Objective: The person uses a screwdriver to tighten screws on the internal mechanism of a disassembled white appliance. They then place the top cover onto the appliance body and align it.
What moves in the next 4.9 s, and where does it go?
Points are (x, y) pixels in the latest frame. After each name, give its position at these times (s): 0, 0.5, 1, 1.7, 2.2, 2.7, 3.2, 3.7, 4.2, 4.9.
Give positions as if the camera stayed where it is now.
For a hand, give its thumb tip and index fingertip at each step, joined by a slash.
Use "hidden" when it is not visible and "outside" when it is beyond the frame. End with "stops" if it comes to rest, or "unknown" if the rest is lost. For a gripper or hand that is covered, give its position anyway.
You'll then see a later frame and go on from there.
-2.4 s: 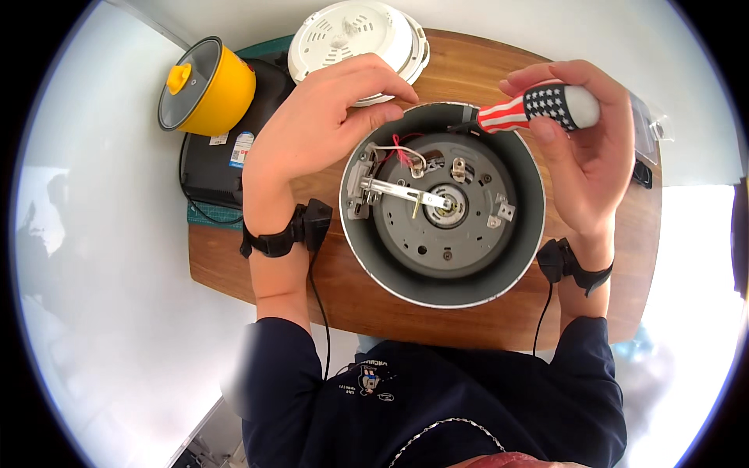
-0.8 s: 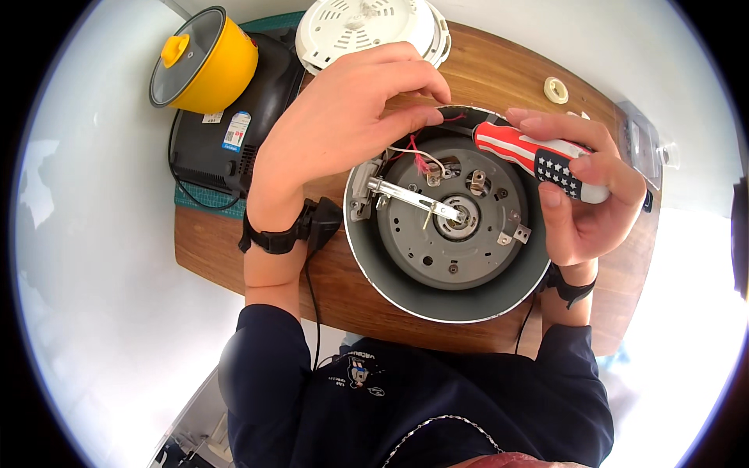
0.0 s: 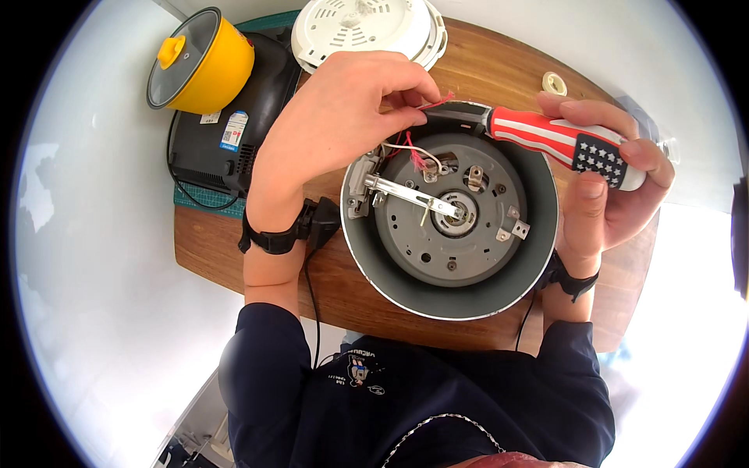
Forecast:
stars-and-stripes screwdriver: (509, 124) (609, 145) (647, 136) (636, 132) (611, 135) (592, 140) (588, 140) (622, 124) (615, 195) (592, 210)
small metal screw: hidden (583, 160) (583, 160) (583, 160) (583, 160) (583, 160) (577, 162) (567, 164) (548, 170) hidden
red wire: (435, 103) (455, 146) (484, 172) (470, 163) (470, 164) (470, 162) (474, 163) (477, 158) hidden hidden
left hand: (410, 117)/(428, 99) (426, 145)/(444, 137) (458, 165)/(471, 165) (444, 159)/(454, 164) (446, 162)/(455, 165) (446, 159)/(454, 165) (447, 158)/(459, 162) (453, 156)/(460, 156) (499, 170)/(536, 145) (487, 155)/(523, 157)
right hand: (599, 183)/(629, 130) (685, 217)/(706, 176) unknown

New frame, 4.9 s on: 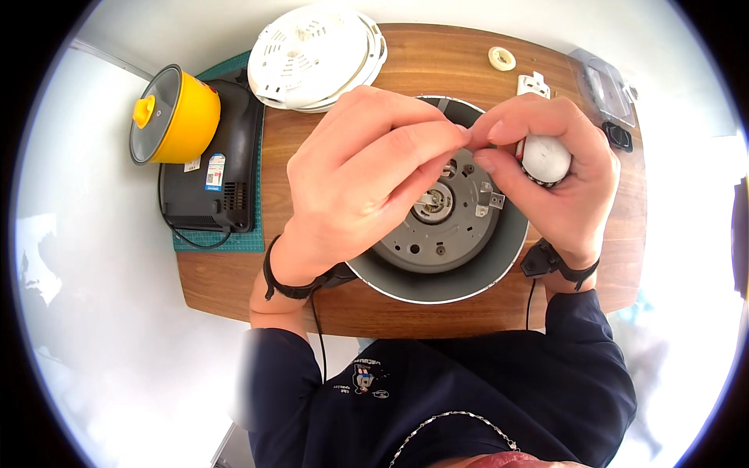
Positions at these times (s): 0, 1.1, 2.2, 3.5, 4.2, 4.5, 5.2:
stars-and-stripes screwdriver: (543, 161) (576, 127) (506, 108) (482, 67) (518, 46) (528, 48) (536, 42)
small metal screw: hidden (365, 113) (279, 107) (330, 71) (342, 7) (333, 6) outside
red wire: hidden hidden (379, 133) (379, 133) hidden hidden (404, 104)
left hand: (429, 140)/(455, 131) (335, 145)/(344, 98) (267, 134)/(249, 93) (355, 106)/(309, 45) (386, 130)/(397, 119) (388, 119)/(389, 116) (388, 113)/(394, 107)
right hand: (489, 152)/(499, 134) (690, 210)/(675, 133) (635, 173)/(586, 79) (563, 57)/(515, 52) (607, 67)/(564, 49) (620, 75)/(577, 56) (621, 74)/(574, 49)

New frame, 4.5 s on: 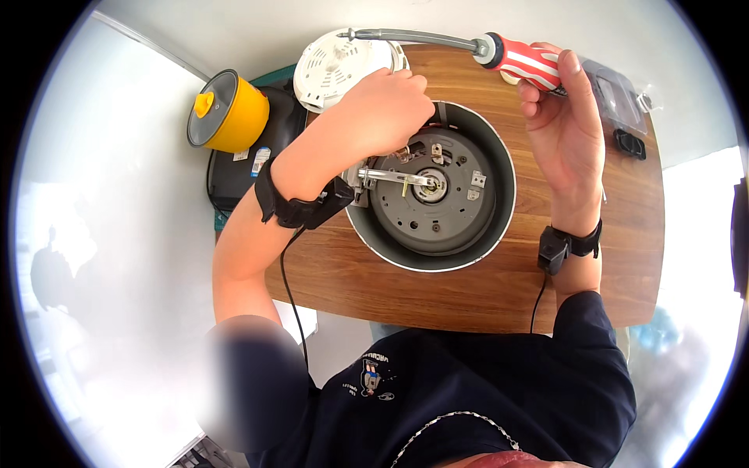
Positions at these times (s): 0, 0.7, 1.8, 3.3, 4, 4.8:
stars-and-stripes screwdriver: (493, 50) (508, 46) (555, 104) (499, 137) (457, 144) (448, 126)
small metal screw: (345, 34) (370, 18) (441, 109) (429, 150) (406, 156) (408, 157)
red wire: hidden (409, 105) (431, 143) stops
left hand: (405, 123)/(406, 121) (398, 113)/(403, 109) (418, 141)/(415, 143) (425, 142)/(421, 146) (431, 142)/(423, 141) (428, 136)/(422, 136)
right hand: (575, 56)/(535, 49) (584, 58)/(541, 46) (629, 91)/(645, 60) (546, 130)/(559, 61) (500, 146)/(482, 63) (508, 136)/(472, 97)

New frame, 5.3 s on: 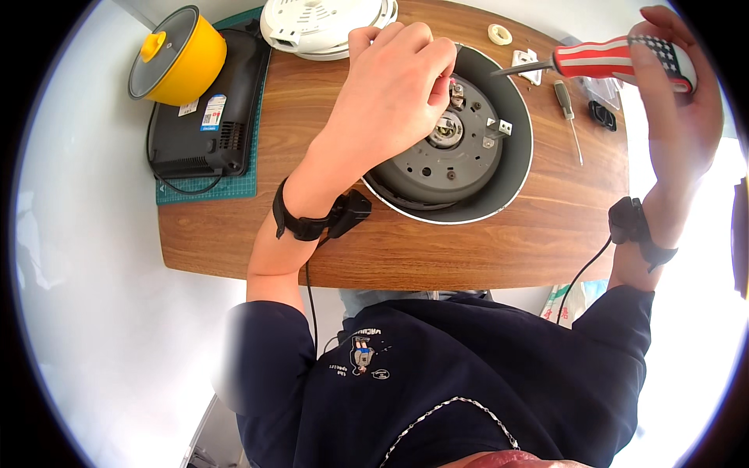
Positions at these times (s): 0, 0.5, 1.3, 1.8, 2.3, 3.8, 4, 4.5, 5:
stars-and-stripes screwdriver: (573, 60) (532, 76) (505, 81) (502, 83) (572, 128) (552, 156) (552, 160) (572, 163) (585, 151)
red wire: (452, 82) (450, 79) (452, 76) (451, 77) (451, 76) (425, 76) stops
left hand: (440, 79)/(441, 79) (437, 76)/(437, 74) (437, 71)/(440, 66) (441, 79)/(442, 71) (443, 78)/(444, 69) (340, 46)/(341, 34) (343, 46)/(345, 33) (352, 49)/(358, 36) (337, 48)/(343, 33)
right hand: (641, 53)/(651, 31) (506, 68)/(500, 54) (475, 77)/(469, 69) (470, 76)/(464, 69) (528, 69)/(521, 58) (529, 108)/(525, 98) (531, 111)/(529, 101) (554, 101)/(552, 99) (575, 90)/(577, 91)

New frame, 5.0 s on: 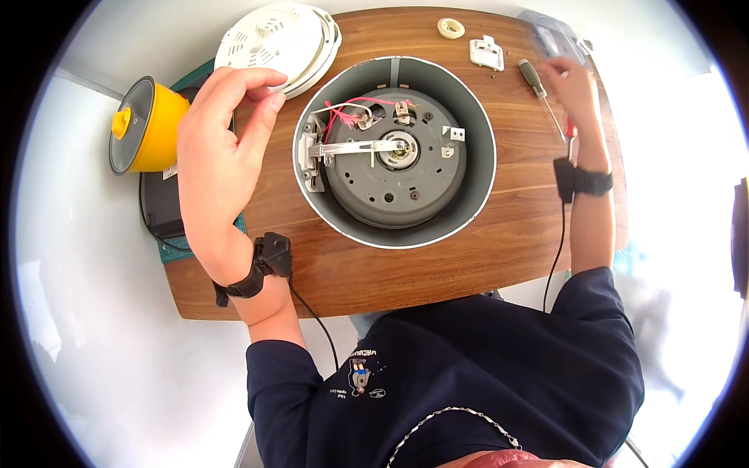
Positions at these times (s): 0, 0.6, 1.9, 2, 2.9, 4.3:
stars-and-stripes screwdriver: (570, 126) (558, 105) (534, 117) (530, 123) (457, 81) (457, 92)
red wire: (369, 99) (369, 99) (369, 99) (369, 99) (399, 103) (398, 101)
left hand: (277, 96)/(279, 80) (294, 96)/(296, 78) (336, 105)/(345, 85) (351, 104)/(359, 84) (383, 101)/(380, 100) (385, 100)/(380, 99)
right hand: (545, 65)/(548, 66) (525, 54)/(526, 52) (489, 61)/(488, 58) (479, 69)/(474, 64) (422, 96)/(412, 95) (422, 100)/(418, 95)

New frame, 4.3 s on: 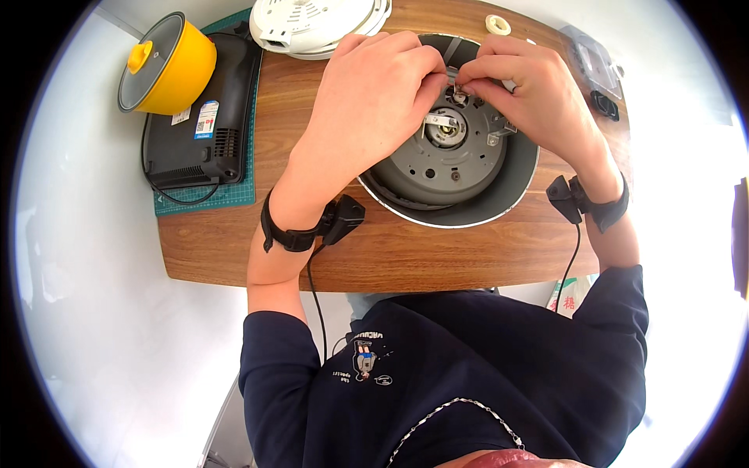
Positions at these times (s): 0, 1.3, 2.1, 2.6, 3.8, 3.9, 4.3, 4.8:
stars-and-stripes screwdriver: (509, 85) (491, 69) (487, 72) (584, 93) hidden hidden (529, 109) (540, 132)
round rice cooker body: (446, 131) (446, 131) (446, 131) (446, 131) (446, 131) (446, 131) (446, 131) (423, 119)
red wire: (451, 81) (449, 81) (452, 82) hidden (434, 69) (405, 68) stops
left hand: (438, 77)/(432, 74) (439, 79)/(433, 76) (440, 80)/(435, 76) (437, 83)/(429, 87) (420, 67)/(423, 62) (414, 62)/(421, 55) (443, 186)/(441, 159) (437, 216)/(428, 209)
right hand: (474, 85)/(470, 80) (471, 82)/(475, 77) (470, 82)/(475, 76) (538, 57)/(540, 55) (531, 94)/(535, 90) (526, 95)/(531, 90) (514, 100)/(525, 94) (509, 101)/(520, 87)

